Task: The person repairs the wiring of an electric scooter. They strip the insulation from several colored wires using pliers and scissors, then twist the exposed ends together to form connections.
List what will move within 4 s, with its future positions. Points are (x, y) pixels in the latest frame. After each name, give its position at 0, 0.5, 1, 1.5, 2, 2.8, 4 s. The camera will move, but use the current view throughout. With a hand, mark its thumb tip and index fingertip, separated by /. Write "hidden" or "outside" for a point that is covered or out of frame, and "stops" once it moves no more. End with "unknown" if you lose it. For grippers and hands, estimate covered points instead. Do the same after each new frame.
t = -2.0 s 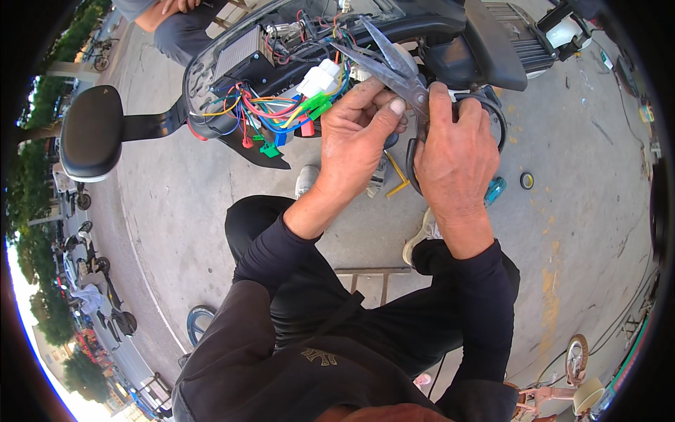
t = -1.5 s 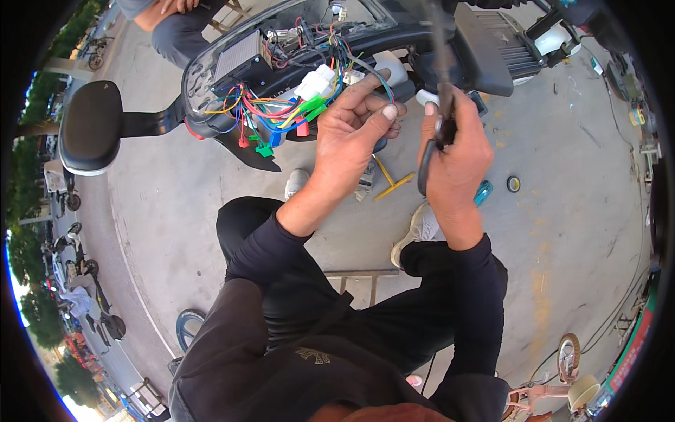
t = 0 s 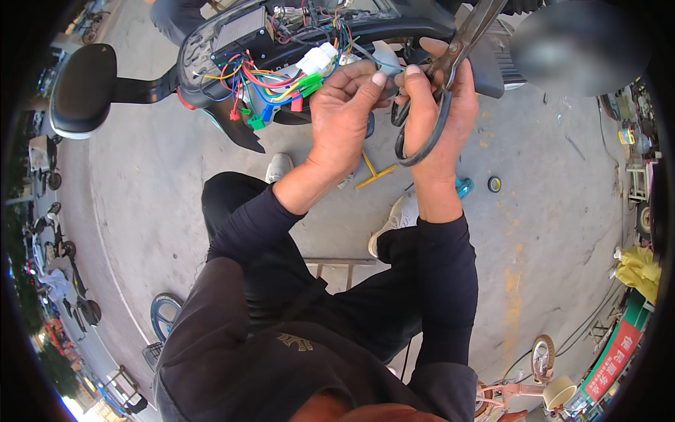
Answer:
large metal scissors: (451, 59) (434, 31) (404, 85) (383, 77) (389, 66) (522, 90) outside
yellow and green wire pair: hidden hidden outside outside (332, 6) hidden (351, 11)
left hand: (376, 74)/(379, 69) (369, 34)/(362, 28) (348, 5)/(341, 9) (357, 11)/(350, 17) outside (363, 66)/(371, 59) (351, 20)/(348, 26)
right hand: (415, 69)/(425, 48) (416, 32)/(426, 11) (391, 101)/(379, 103) (373, 82)/(364, 103) (372, 76)/(377, 87) (504, 75)/(513, 68) (359, 4)/outside

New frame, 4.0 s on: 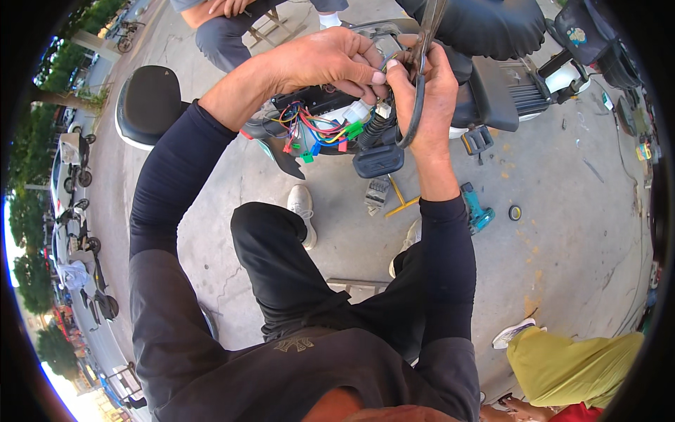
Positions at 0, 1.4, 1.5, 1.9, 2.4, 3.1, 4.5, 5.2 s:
large metal scissors: (421, 51) (433, 53) (430, 52) (438, 54) (426, 75) (405, 85) (403, 85) (399, 99)
yellow and green wire pair: (383, 70) (386, 67) (386, 68) (393, 68) (381, 48) (387, 55) (387, 52) (387, 60)
left hand: (383, 79)/(381, 81) (384, 72)/(380, 69) (381, 73)/(379, 70) (387, 75)/(374, 71) (380, 53)/(376, 56) (376, 59)/(380, 60) (382, 54)/(382, 60) (386, 58)/(384, 61)
right hand: (389, 64)/(403, 43) (397, 60)/(411, 44) (395, 62)/(407, 44) (404, 63)/(414, 45) (417, 89)/(428, 62) (404, 100)/(417, 82) (404, 104)/(411, 86) (386, 108)/(395, 98)

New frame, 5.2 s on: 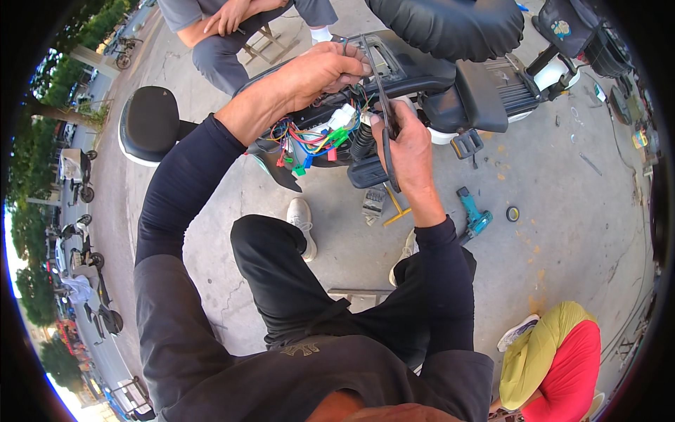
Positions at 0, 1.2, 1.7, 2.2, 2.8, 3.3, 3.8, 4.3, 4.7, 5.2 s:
large metal scissors: (385, 109) (419, 74) (412, 74) (470, 83) (438, 75) (430, 76) (431, 75) (431, 76) (435, 74) (443, 74)
yellow and green wire pair: (370, 72) (384, 88) (386, 90) (379, 75) (386, 77) (389, 86) stops
left hand: (369, 71)/(367, 73) (382, 90)/(376, 91) (384, 94)/(379, 95) (379, 88)/(376, 87) (386, 81)/(382, 83) (390, 89)/(387, 93) stops
right hand: (373, 118)/(382, 108) (391, 94)/(408, 68) (393, 95)/(403, 69) (444, 86)/(456, 70) (411, 80)/(424, 58) (400, 80)/(414, 57) (399, 79)/(412, 61) (400, 82)/(412, 59) (398, 84)/(410, 63) (406, 80)/(421, 62)

